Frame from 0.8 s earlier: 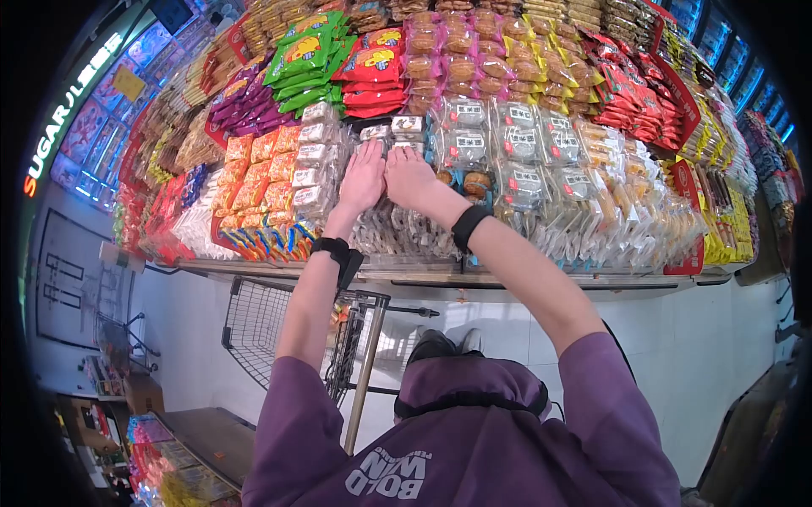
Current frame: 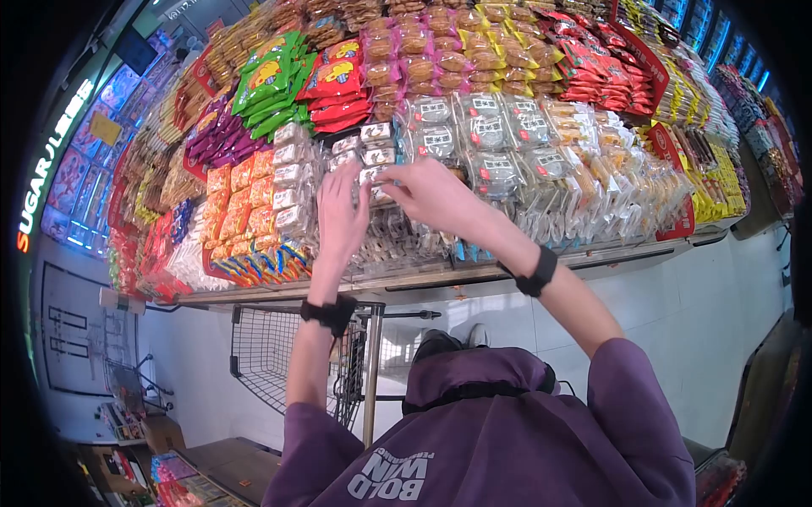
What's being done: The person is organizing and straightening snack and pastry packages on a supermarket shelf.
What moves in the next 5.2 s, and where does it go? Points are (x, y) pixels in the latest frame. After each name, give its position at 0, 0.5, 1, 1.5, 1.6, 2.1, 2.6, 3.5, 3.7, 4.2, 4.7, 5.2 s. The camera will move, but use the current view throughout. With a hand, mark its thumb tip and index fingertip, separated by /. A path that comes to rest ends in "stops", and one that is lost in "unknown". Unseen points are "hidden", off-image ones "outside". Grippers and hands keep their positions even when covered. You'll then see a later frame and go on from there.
round pastry in clear blue-edged wrapper: (451, 178) (451, 178) (443, 177) (422, 178) (423, 168) (510, 126) (513, 129) (513, 129) (513, 129) (514, 130) (475, 156) (461, 181)
left hand: (371, 191)/(362, 166) (419, 234)/(421, 218) (419, 230)/(418, 216) (419, 232)/(418, 216) (420, 233)/(417, 216) (420, 237)/(416, 220) (422, 238)/(418, 222) (418, 239)/(418, 224) stops
right hand: (393, 191)/(388, 185) (444, 224)/(436, 205) (446, 203)/(438, 190) (436, 190)/(442, 176) (433, 171)/(445, 154) (509, 114)/(531, 102) (537, 193)/(550, 171) outside/(472, 502) (491, 497)/outside (508, 146)/(522, 109) (468, 178)/(464, 143) (449, 220)/(445, 214)

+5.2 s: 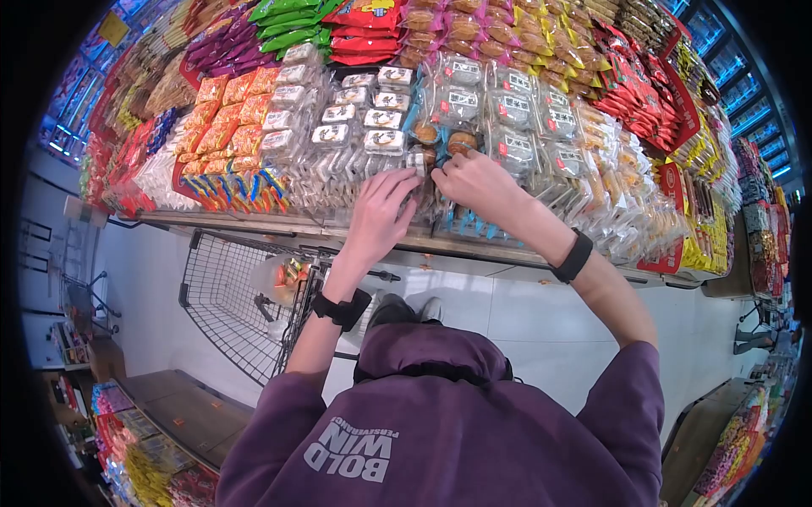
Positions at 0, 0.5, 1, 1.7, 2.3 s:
round pastry in clear blue-edged wrapper: (479, 149) (458, 165) (441, 178) (443, 176) (440, 183)
left hand: (412, 201)/(418, 180) (412, 200)/(420, 179) (423, 203)/(427, 188) (422, 203)/(428, 192) (377, 275)/(385, 261)
right hand: (453, 185)/(450, 177) (452, 192)/(446, 179) (457, 197)/(458, 182) (450, 209)/(443, 186) (428, 294)/(409, 284)

